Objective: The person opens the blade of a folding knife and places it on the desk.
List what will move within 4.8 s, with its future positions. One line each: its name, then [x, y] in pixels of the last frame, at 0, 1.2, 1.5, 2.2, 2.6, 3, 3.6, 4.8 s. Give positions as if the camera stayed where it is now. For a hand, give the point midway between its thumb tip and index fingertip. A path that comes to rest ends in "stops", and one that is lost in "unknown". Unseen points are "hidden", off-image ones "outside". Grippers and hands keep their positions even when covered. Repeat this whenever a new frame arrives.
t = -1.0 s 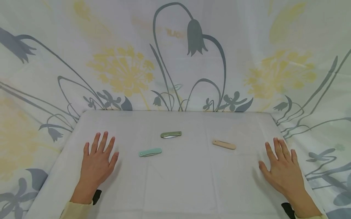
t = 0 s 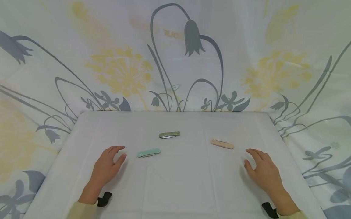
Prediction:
mint blue folding knife: [149, 153] [149, 153] [149, 153] [152, 152] [151, 152] [152, 153] [158, 150] [170, 146]
left hand: [127, 151] [142, 154] [143, 154] [145, 153] [145, 153] [146, 153] [154, 153] [174, 154]
right hand: [246, 156] [168, 149] [164, 147] [162, 150] [162, 150] [162, 150] [165, 143] [174, 150]

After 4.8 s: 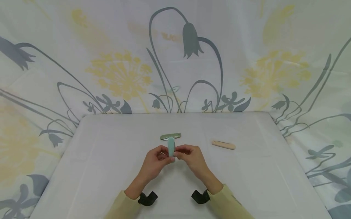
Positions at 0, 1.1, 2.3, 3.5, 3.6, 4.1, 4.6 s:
mint blue folding knife: [171, 148] [175, 152] [176, 157] [177, 151] stops
left hand: [174, 155] [178, 157] [175, 151] [166, 149] stops
right hand: [175, 151] [179, 149] [186, 149] [196, 146] [197, 146] [197, 146] [200, 145]

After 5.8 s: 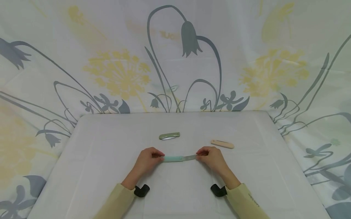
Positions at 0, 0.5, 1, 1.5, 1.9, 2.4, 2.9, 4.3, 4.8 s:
olive green folding knife: [169, 136] [169, 136] [169, 136] [169, 136] [169, 136] [170, 136] [171, 139] [174, 140] [178, 146]
left hand: [165, 157] [164, 155] [160, 144] [158, 135] [159, 135] [162, 137] [164, 139] [168, 141] [174, 149]
right hand: [198, 156] [199, 154] [199, 147] [190, 136] [184, 135] [180, 134] [180, 137] [184, 137] [187, 138]

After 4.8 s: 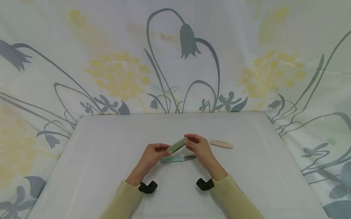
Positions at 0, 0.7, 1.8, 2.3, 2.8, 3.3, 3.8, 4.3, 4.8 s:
olive green folding knife: [177, 146] [177, 144] [175, 140] [176, 138] [175, 136] [175, 140] [176, 141] [176, 138] [177, 141]
left hand: [173, 149] [176, 151] [175, 149] [176, 148] [170, 144] [167, 147] [166, 148] [165, 144] [163, 145]
right hand: [186, 138] [182, 139] [181, 143] [181, 145] [189, 144] [194, 143] [195, 141] [196, 142] [195, 145]

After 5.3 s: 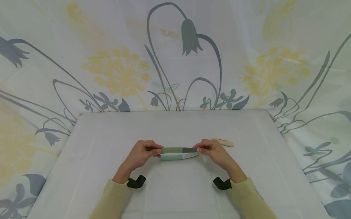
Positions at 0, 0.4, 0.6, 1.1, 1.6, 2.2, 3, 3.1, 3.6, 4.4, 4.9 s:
olive green folding knife: [178, 150] [180, 145] [179, 144] [176, 150] [179, 150] [169, 155] stops
left hand: [164, 149] [165, 146] [165, 145] [164, 148] [165, 149] [164, 145] [185, 139] [190, 138] [207, 134] [212, 139] [213, 141]
right hand: [197, 148] [199, 146] [198, 144] [195, 145] [196, 147] [199, 146] [222, 137] [227, 137] [235, 140] [230, 143] [228, 144]

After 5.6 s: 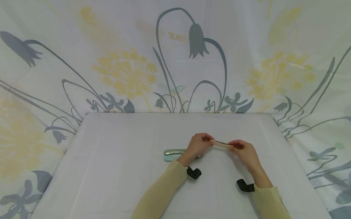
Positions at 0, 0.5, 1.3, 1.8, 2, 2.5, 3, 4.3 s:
peach folding knife: [222, 144] [215, 147] [199, 156] [197, 154] [196, 153] [195, 153] [196, 156] [192, 147]
left hand: [215, 141] [208, 143] [197, 153] [195, 150] [194, 148] [190, 146] [192, 149] [192, 154]
right hand: [229, 145] [223, 147] [203, 156] [201, 154] [200, 153] [203, 154] [204, 155] [207, 148]

